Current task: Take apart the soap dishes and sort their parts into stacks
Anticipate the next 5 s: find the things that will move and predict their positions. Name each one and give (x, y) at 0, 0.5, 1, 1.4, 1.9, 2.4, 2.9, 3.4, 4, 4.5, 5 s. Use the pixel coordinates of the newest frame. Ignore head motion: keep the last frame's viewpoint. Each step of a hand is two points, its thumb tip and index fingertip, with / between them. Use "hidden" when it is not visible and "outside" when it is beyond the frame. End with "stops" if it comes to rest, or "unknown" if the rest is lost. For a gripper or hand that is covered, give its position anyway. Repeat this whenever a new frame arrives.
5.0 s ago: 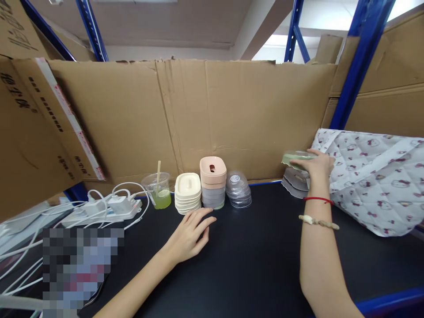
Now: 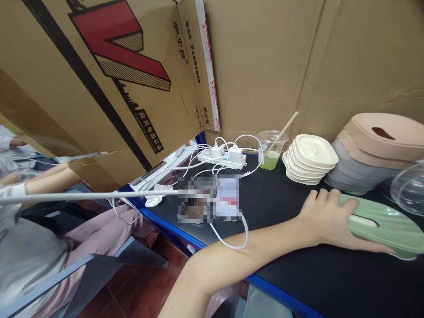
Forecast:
green soap dish shell: (383, 226) (387, 233) (387, 237) (404, 247) (407, 250) (410, 251) (413, 252) (381, 219) (375, 214) (421, 196) outside
cream soap dish insert: (363, 222) (369, 228) (365, 230) (379, 238) (382, 240) (385, 242) (389, 242) (371, 216) (354, 213) (338, 210) (353, 224)
left hand: (387, 256)/(349, 204) (406, 266)/(354, 205) (385, 269)/(362, 210) (403, 283)/(384, 219) (409, 290)/(389, 222) (407, 288)/(388, 221) (404, 291)/(392, 211) (375, 246)/(353, 185) (395, 221)/(349, 175) (350, 162)/(343, 165) (356, 180)/(346, 189)

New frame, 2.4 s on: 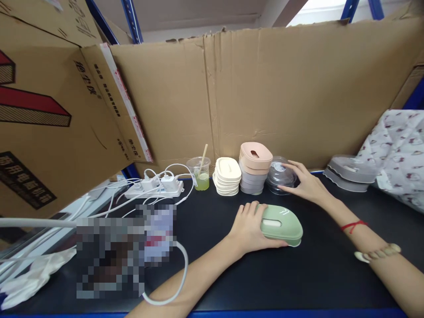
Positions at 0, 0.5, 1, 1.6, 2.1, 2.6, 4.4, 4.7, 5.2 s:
green soap dish shell: (281, 224) (281, 225) (266, 208) (259, 208) (267, 191) (261, 134) (259, 149) stops
cream soap dish insert: (272, 223) (272, 223) (262, 208) (251, 211) (240, 212) (250, 219) (227, 172) (227, 169) (228, 165)
left hand: (282, 251)/(267, 209) (280, 254)/(267, 202) (265, 230)/(249, 190) (262, 210)/(244, 185) (235, 178)/(237, 179) (240, 189)/(243, 195) (208, 181)/(215, 178) (215, 188)/(216, 183) (220, 188)/(217, 178)
right hand: (278, 183)/(280, 166) (283, 175)/(279, 162) (276, 185)/(274, 179) (266, 230)/(251, 198) (274, 194)/(256, 184) (253, 142)/(260, 144) (234, 185)/(228, 183) (231, 174)/(226, 177) (255, 169)/(251, 168)

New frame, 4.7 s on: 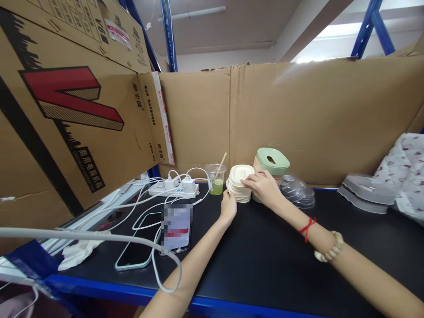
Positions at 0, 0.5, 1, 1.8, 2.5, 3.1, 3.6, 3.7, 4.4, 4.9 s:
gray soap dish shell: (368, 190) (368, 190) (365, 186) (373, 192) (322, 236) (285, 236) (288, 237) (289, 237) (281, 214) (296, 198)
cream soap dish insert: hidden hidden hidden hidden (321, 234) (284, 234) (285, 235) (285, 235) (278, 224) (277, 226)
clear soap dish lid: (370, 184) (370, 184) (367, 181) (378, 187) (323, 226) (292, 225) (314, 176) (304, 178) (310, 179) (310, 179)
left hand: (230, 194)/(231, 189) (236, 193)/(233, 183) (267, 213)/(272, 213) (274, 217)/(278, 220) (278, 222)/(280, 223) (282, 246)/(270, 209) (283, 248)/(274, 212) (284, 248)/(274, 213) (276, 213)/(265, 200) (272, 203)/(264, 195)
right hand: (246, 181)/(241, 184) (271, 177)/(267, 176) (359, 190)/(372, 181) (378, 197)/(381, 188) (341, 216)/(336, 204) (308, 256)/(283, 215) (307, 184)/(312, 173) (296, 184)/(300, 174) (298, 231)/(278, 206) (322, 202)/(291, 195)

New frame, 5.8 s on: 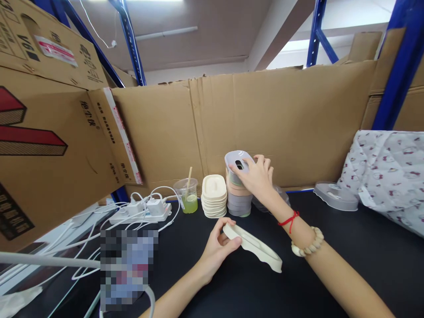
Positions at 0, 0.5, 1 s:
cream soap dish insert: (254, 247) (212, 196) (212, 183)
left hand: (241, 236)/(232, 227) (192, 193)/(208, 195) (196, 211)/(204, 208)
right hand: (230, 167)/(241, 162) (231, 198)/(217, 191) (214, 196)/(204, 194)

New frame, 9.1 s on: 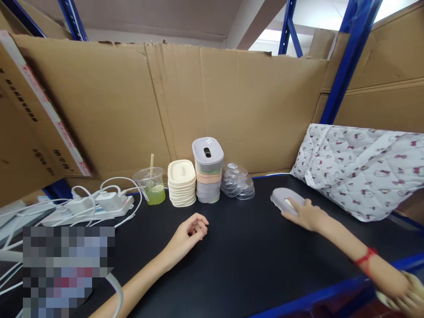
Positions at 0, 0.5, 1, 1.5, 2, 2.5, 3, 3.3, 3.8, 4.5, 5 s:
gray soap dish shell: (288, 202) (218, 240) (203, 238) (205, 232) (215, 143) (205, 146) stops
cream soap dish insert: hidden (222, 234) (200, 242) (202, 236) (201, 230) (199, 216) (171, 207) (174, 175) (179, 171) stops
left hand: (208, 227)/(208, 227) (208, 265)/(212, 214) (199, 253)/(203, 209) (197, 226)/(207, 207) (185, 212)/(203, 205) (177, 207)/(188, 204) (147, 197)/(176, 191) (152, 190)/(160, 187) (173, 202)/(171, 186) (175, 209)/(170, 185) (174, 207)/(173, 191)
right hand: (284, 211)/(289, 199) (226, 260)/(215, 228) (213, 244)/(209, 227) (211, 234)/(205, 223) (210, 159)/(220, 142) (197, 148)/(209, 137) (179, 232)/(175, 217) (172, 196)/(169, 189) (181, 187)/(175, 184) (179, 188)/(177, 180) (209, 158)/(208, 151)

